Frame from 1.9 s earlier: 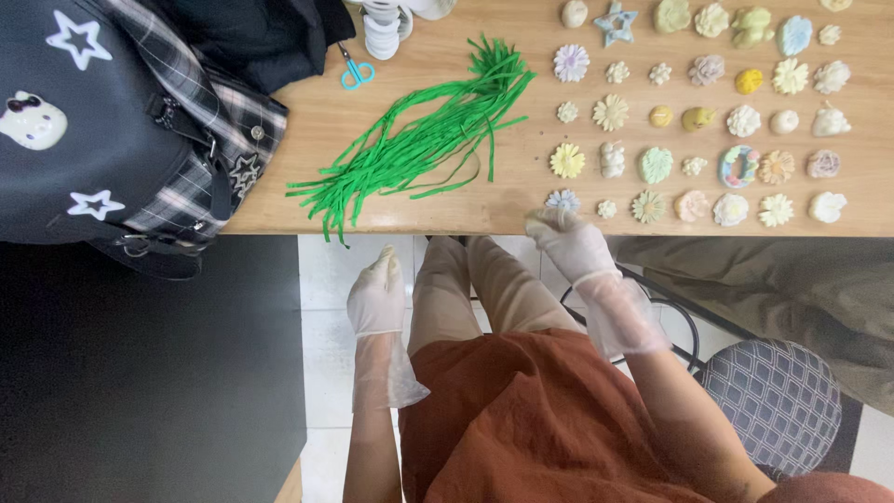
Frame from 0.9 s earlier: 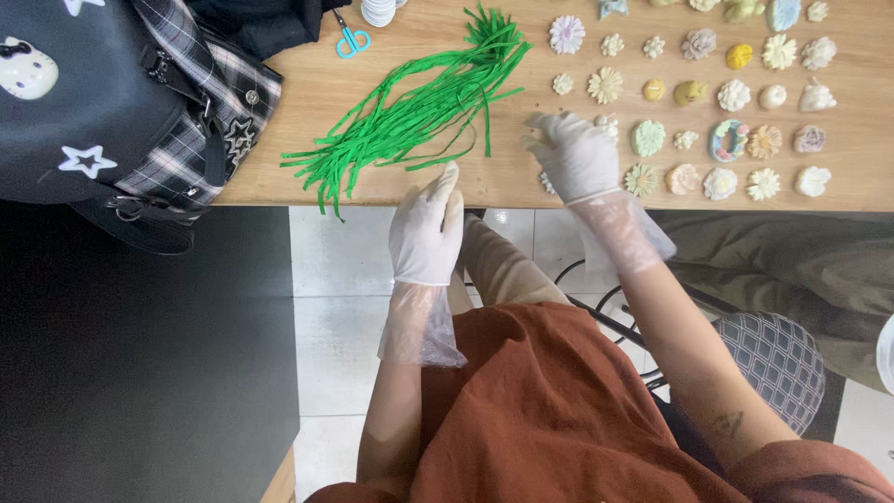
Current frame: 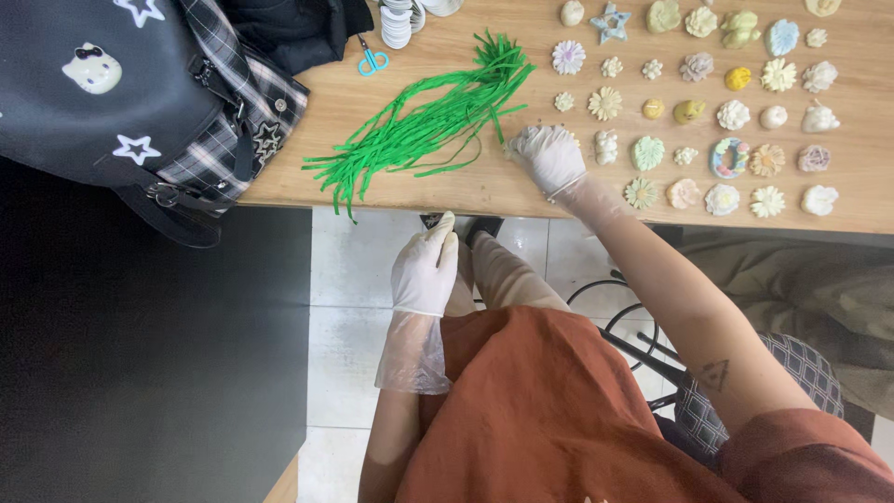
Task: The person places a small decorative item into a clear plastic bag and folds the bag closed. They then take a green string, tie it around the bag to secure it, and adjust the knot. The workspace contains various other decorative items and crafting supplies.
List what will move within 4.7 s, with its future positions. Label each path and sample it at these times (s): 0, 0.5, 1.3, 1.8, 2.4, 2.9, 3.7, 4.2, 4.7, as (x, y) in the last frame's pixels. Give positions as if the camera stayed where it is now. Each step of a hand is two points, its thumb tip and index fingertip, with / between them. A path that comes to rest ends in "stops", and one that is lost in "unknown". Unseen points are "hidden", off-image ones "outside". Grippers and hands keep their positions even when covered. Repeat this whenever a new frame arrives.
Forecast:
single green string: (500, 133) (522, 190) (517, 246) (510, 227) (462, 221) (437, 220) (427, 265) (413, 402) hidden
single green string: (510, 110) (510, 110) (510, 110) (510, 110) (510, 110) (514, 121) hidden (448, 378) (483, 331)
left hand: (454, 237)/(452, 218) (505, 188)/(500, 153) (483, 214)/(502, 197) (509, 244)/(513, 239) (463, 243)/(470, 236) (447, 236)/(452, 232) (486, 169)/(505, 155) (512, 208)/(524, 206) (513, 212)/(520, 204)
right hand: (514, 156)/(516, 148) (542, 163)/(537, 156) (544, 219)/(540, 207) (526, 229)/(520, 217) (539, 118)/(550, 105) (539, 115)/(551, 115) (592, 209)/(539, 189) (600, 198)/(533, 178) (560, 200)/(534, 174)

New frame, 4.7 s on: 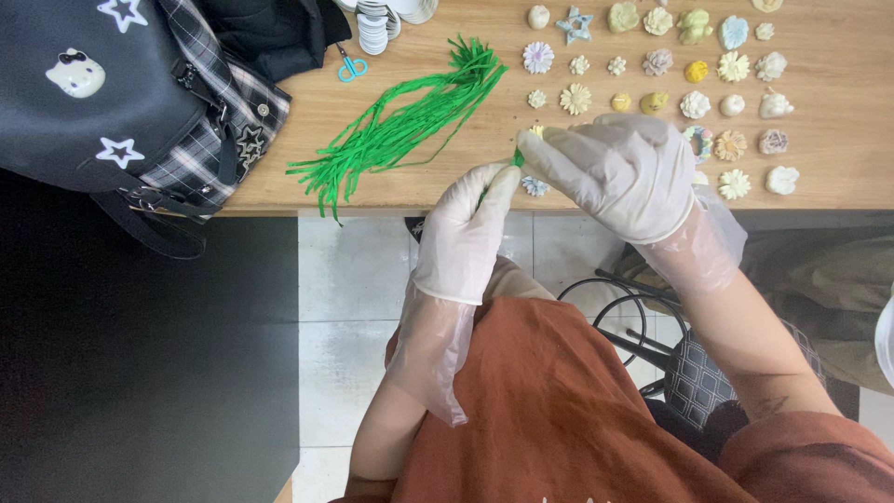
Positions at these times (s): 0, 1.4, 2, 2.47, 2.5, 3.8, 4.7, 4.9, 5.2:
bundle of green strings: (401, 129) (401, 129) (401, 129) (401, 129) (401, 129) (435, 126) (425, 97) (425, 95) (434, 83)
single green string: (517, 158) (523, 184) (492, 147) hidden hidden hidden hidden hidden hidden
single green string: hidden (544, 107) (507, 93) hidden hidden hidden hidden hidden hidden
left hand: (511, 179)/(517, 173) (505, 199)/(512, 171) (452, 190)/(456, 200) (370, 157)/(348, 149) (365, 160)/(339, 147) (417, 154)/(406, 138) (409, 119)/(398, 115) (424, 108)/(408, 106) (384, 137)/(369, 143)
right hand: (555, 162)/(530, 132) (535, 183)/(535, 170) (538, 107)/(545, 111) (525, 53)/(537, 57) (524, 54)/(537, 54) (476, 106)/(471, 94) (444, 135)/(402, 42) (430, 93)/(421, 81) unknown

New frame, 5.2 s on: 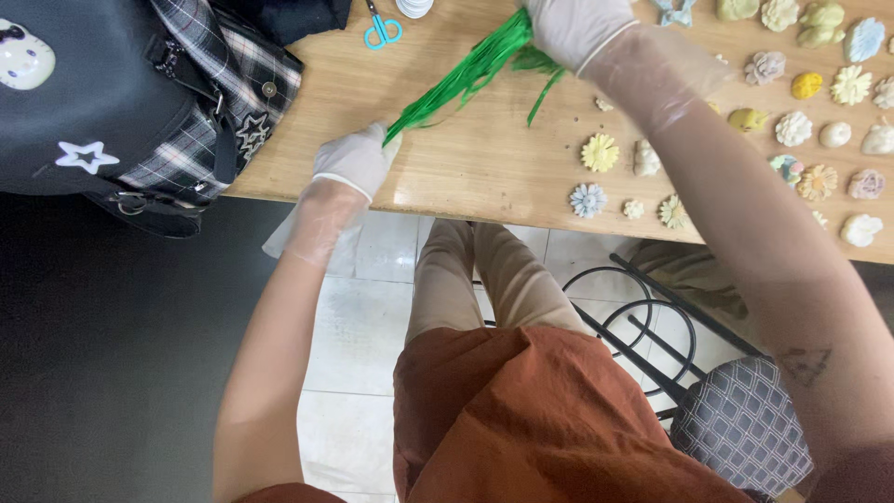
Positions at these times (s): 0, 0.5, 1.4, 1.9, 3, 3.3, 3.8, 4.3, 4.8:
bundle of green strings: (458, 81) (466, 78) (446, 149) (484, 115) (394, 81) (426, 90) (439, 91) (446, 90) (446, 90)
single green string: hidden hidden hidden hidden hidden (440, 151) (440, 151) (440, 151) (466, 146)
left hand: (396, 137)/(379, 141) (506, 97)/(443, 14) (454, 162)/(451, 194) (454, 141)/(434, 169) (373, 104)/(353, 138) (385, 127)/(374, 130) (390, 145)/(375, 126) (395, 171)/(356, 145) (490, 202)/(483, 188)

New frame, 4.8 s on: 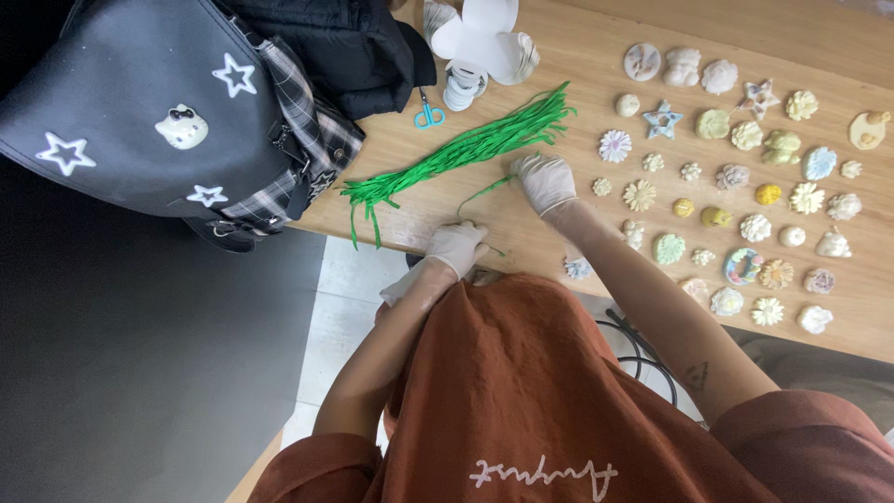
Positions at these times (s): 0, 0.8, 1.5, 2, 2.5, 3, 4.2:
bundle of green strings: (461, 151) (449, 143) (422, 135) (429, 134) (425, 129) (425, 135) (473, 130)
left hand: (482, 248)/(478, 236) (397, 181)/(382, 176) (388, 185)/(391, 174) (363, 186)/(381, 178) (357, 178)/(362, 174) (375, 197)/(372, 185) (411, 226)/(405, 206)
right hand: (517, 179)/(519, 169) (503, 122)/(511, 110) (448, 170)/(453, 157) (479, 134)/(485, 141) (515, 147)/(525, 153) (539, 151)/(552, 144) (502, 144)/(506, 137)

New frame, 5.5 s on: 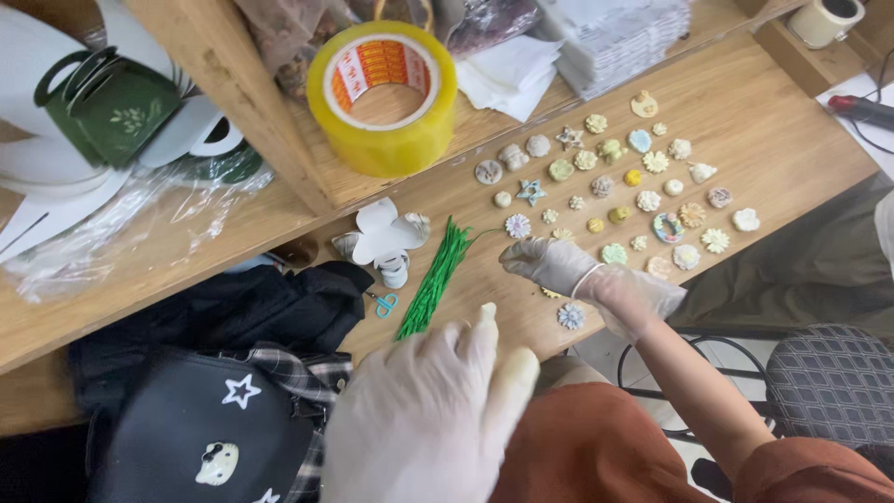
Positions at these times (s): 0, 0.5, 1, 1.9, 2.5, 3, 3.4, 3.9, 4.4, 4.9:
small clear printed plastic bag: hidden outside outside outside (596, 221) (554, 264) (570, 273) (597, 306) (531, 284) (541, 288)
left hand: (497, 375)/(470, 325) (703, 209)/(659, 171) (706, 118)/(665, 100) (674, 73)/(655, 21) (560, 224)/(554, 226) (524, 268)/(520, 274) (537, 276)/(518, 278) (560, 294)/(549, 289) (532, 286)/(517, 271) (540, 292)/(532, 278)
right hand: (509, 270)/(506, 260) (668, 99)/(674, 68) (693, 0)/outside outside (682, 148)/(662, 121) unknown

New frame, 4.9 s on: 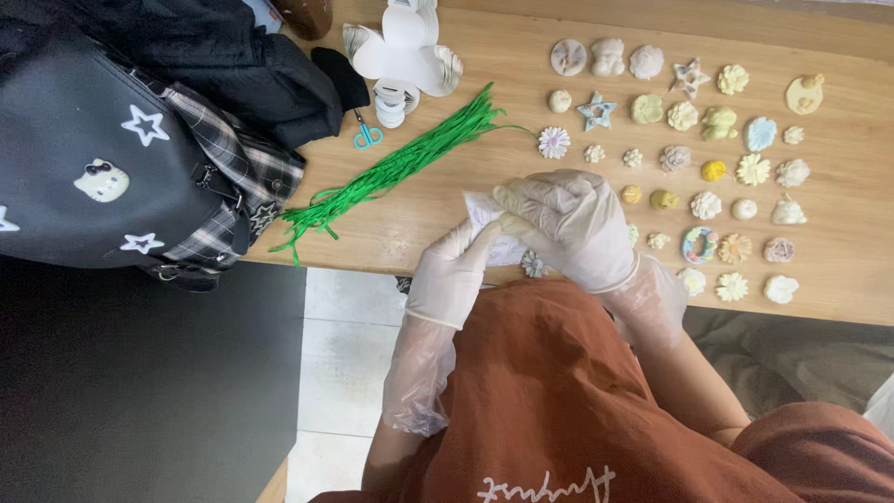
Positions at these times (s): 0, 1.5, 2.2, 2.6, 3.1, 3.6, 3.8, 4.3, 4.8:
small clear printed plastic bag: (496, 228) (511, 204) (489, 200) (497, 198) (504, 198) (506, 209) (528, 201) (578, 200) (607, 206)
left hand: (497, 230)/(503, 211) (534, 250)/(491, 191) (490, 240)/(472, 200) (491, 223)/(459, 172) (498, 214)/(455, 171) (504, 220)/(477, 168) (528, 209)/(506, 160) (572, 222)/(539, 169) (598, 212)/(577, 172)
right hand: (504, 226)/(499, 194) (522, 218)/(531, 214) (500, 234)/(510, 218) (512, 228)/(531, 231) (517, 229)/(527, 225) (532, 233)/(544, 226) (540, 231)/(547, 231) (588, 226)/(606, 233) (624, 231)/(636, 212)

